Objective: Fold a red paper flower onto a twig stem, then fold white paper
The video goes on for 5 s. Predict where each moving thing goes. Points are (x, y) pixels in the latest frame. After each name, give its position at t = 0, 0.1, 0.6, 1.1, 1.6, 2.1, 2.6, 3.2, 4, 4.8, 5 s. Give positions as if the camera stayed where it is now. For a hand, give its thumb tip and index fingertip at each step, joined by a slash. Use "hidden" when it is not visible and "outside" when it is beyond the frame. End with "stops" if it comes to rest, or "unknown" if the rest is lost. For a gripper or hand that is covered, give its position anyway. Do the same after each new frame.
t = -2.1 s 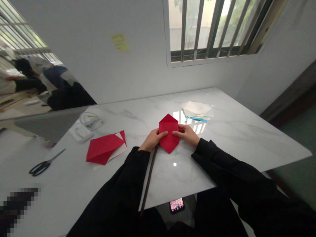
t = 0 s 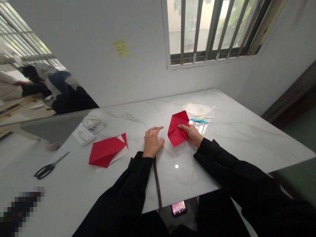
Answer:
left hand: (162, 138)/(164, 127) (166, 138)/(166, 123) (170, 138)/(173, 130) (172, 139)/(175, 138) (175, 140)/(176, 139) (177, 142)/(178, 139) (174, 138)/(176, 135) (178, 140)/(179, 138) (177, 142)/(177, 133) (179, 142)/(182, 138) (180, 142)/(182, 138)

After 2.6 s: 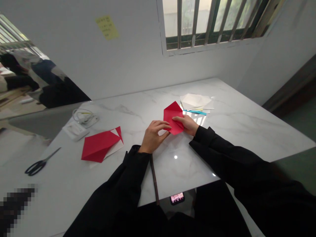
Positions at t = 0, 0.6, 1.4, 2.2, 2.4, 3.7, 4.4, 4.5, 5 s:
left hand: (170, 131)/(172, 129) (174, 133)/(176, 132) (173, 135)/(173, 126) (176, 135)/(178, 131) (177, 135)/(178, 131) (174, 133)/(177, 127) (173, 129)/(171, 129) (173, 129)/(172, 129) (175, 131)/(175, 131)

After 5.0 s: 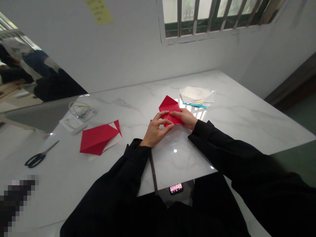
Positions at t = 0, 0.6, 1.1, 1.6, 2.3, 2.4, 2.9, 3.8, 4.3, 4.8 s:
folded red paper flower: (171, 111) (170, 112) (166, 115) (165, 115) (165, 120) (163, 121) (164, 122) (160, 119) (147, 113) (151, 115)
left hand: (174, 125)/(173, 125) (168, 119)/(168, 118) (165, 119)/(154, 108) (163, 117)/(155, 110) (162, 119)/(156, 110) (162, 119)/(156, 110) (164, 119)/(157, 110) (160, 117)/(157, 113) (147, 112)/(142, 109) (150, 113)/(147, 110)
right hand: (170, 113)/(168, 112) (168, 114)/(167, 113) (165, 112)/(164, 114) (163, 118)/(164, 115) (171, 106)/(166, 113) (168, 111)/(165, 114) (165, 117)/(168, 117) (168, 110)/(170, 113) (174, 103)/(172, 104) (185, 109)/(185, 107)

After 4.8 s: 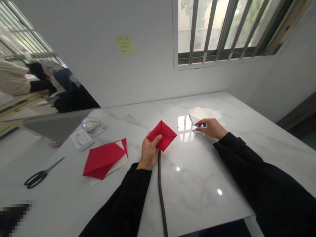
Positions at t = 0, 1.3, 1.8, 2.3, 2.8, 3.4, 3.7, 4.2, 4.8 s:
folded red paper flower: (162, 136) (163, 136) (163, 136) (164, 136) (168, 136) (177, 140) (175, 142) stops
small metal pin: (194, 130) (194, 127) (190, 129) (184, 137) (184, 134) (186, 131) (187, 132) (179, 140) (176, 142)
left hand: (162, 134)/(158, 129) (163, 134)/(159, 129) (164, 134)/(159, 130) (165, 135)/(160, 130) (169, 136)/(164, 129) (177, 141)/(172, 132) (175, 143)/(173, 133) (177, 142)/(171, 132) (176, 141)/(171, 132)
right hand: (196, 129)/(196, 127) (196, 128)/(195, 128) (191, 130)/(190, 131) (183, 136)/(184, 137) (183, 134)/(184, 134) (184, 128)/(187, 126) (186, 129)/(187, 128) (179, 142)/(178, 140) (176, 143)/(176, 142)

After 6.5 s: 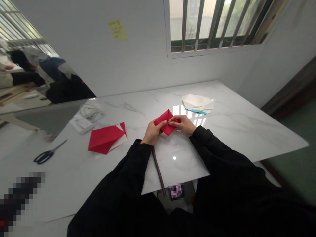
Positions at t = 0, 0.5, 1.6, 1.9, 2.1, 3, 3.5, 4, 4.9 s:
right hand: (168, 124)/(168, 124) (168, 124)/(168, 124) (168, 122)/(168, 123) (168, 122)/(172, 119) (169, 121)/(174, 116) (169, 121)/(169, 118) stops

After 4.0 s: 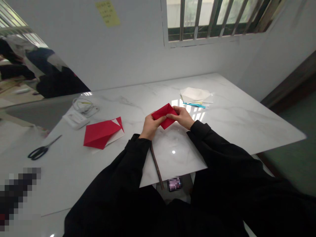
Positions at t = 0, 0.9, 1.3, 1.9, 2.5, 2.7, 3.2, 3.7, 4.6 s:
folded red paper flower: (165, 116) (166, 116) (165, 116) (171, 108) (171, 108) (171, 108) (178, 106) (177, 113) (177, 119)
brown twig: (156, 161) (156, 161) (156, 161) (153, 156) (165, 148) (169, 150) (168, 148) (148, 150) (158, 149)
left hand: (167, 116)/(164, 112) (168, 116)/(165, 113) (167, 114)/(164, 113) (154, 119)/(151, 118) (155, 114)/(155, 114) (153, 116)/(154, 112) (164, 121)/(161, 116) (167, 116)/(164, 111) (170, 120)/(172, 113)
right hand: (165, 115)/(167, 112) (165, 116)/(167, 113) (165, 116)/(165, 113) (171, 108)/(172, 107) (171, 109)/(171, 108) (171, 108)/(172, 108) (176, 106)/(174, 107) (178, 112)/(174, 113) (173, 118)/(176, 117)

